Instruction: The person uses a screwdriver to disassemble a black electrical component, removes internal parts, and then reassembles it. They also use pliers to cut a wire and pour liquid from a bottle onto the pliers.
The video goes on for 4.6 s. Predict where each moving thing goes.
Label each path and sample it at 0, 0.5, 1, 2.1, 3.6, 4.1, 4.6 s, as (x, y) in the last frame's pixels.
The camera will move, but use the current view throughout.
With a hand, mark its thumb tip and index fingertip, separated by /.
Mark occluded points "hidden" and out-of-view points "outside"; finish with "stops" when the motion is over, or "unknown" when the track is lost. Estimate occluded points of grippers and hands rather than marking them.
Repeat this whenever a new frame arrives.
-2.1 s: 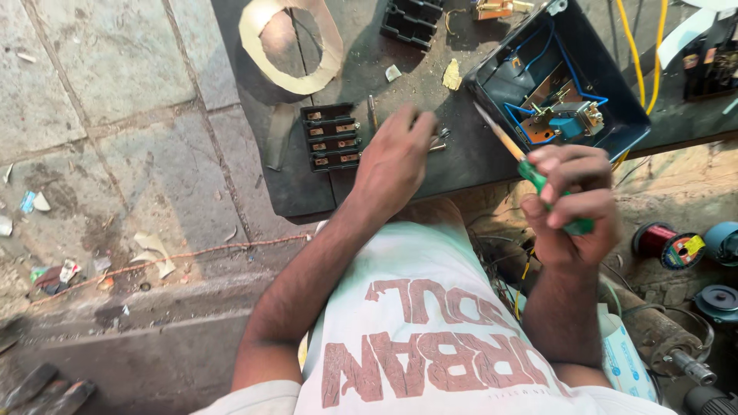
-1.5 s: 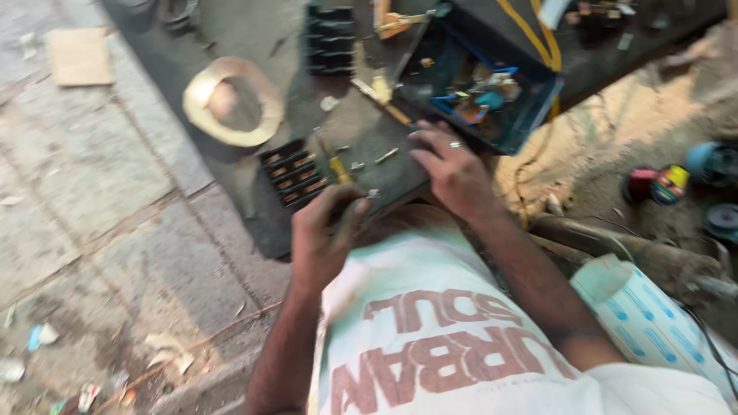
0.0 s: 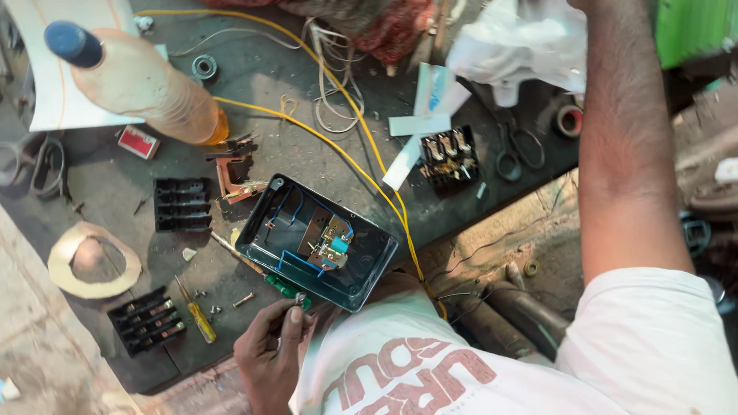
blue-handled long-nose pliers: hidden hidden (549, 119) (269, 386) (214, 387) (223, 406) outside
plastic bottle of amber liquid with blue cap: (148, 85) (148, 85) (148, 85) (148, 85) hidden (151, 159) (164, 231)
small metal contact piece: (302, 300) (288, 298) (270, 300) (195, 391) (163, 371) (192, 390) outside
left hand: (295, 311)/(295, 303) (284, 311)/(283, 301) (257, 317)/(263, 314) (196, 410)/(205, 403) (219, 396)/(235, 372) outside/(247, 404) outside

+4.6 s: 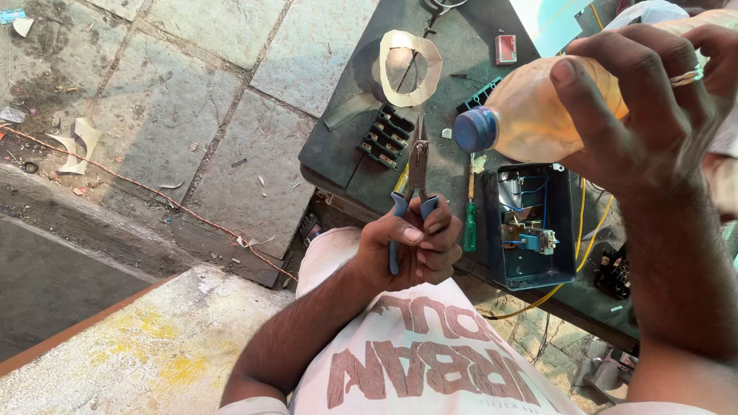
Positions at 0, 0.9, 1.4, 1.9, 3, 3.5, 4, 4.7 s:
green-handled screwdriver: (470, 198) (470, 198) (470, 198) (470, 198) (470, 198) (470, 198) (470, 198) (470, 180)
blue-handled long-nose pliers: (415, 194) (412, 191) (412, 193) (417, 194) (483, 186) (454, 209) (419, 206) (385, 219)
plastic bottle of amber liquid with blue cap: (582, 98) (566, 90) (567, 87) (570, 92) hidden outside (691, 185) hidden
small metal contact piece: (421, 145) (416, 140) (418, 142) (423, 144) (498, 153) (467, 175) (435, 179) (408, 203)
left hand: (413, 236)/(422, 229) (404, 232)/(418, 230) (405, 231)/(417, 231) (409, 235)/(420, 233) (484, 200)/(481, 214) (477, 233)/(464, 227) (436, 229)/(426, 226) (378, 236)/(374, 231)
right hand: (573, 109)/(575, 77) (548, 90)/(524, 68) (549, 98)/(533, 67) (551, 105)/(540, 73) unknown

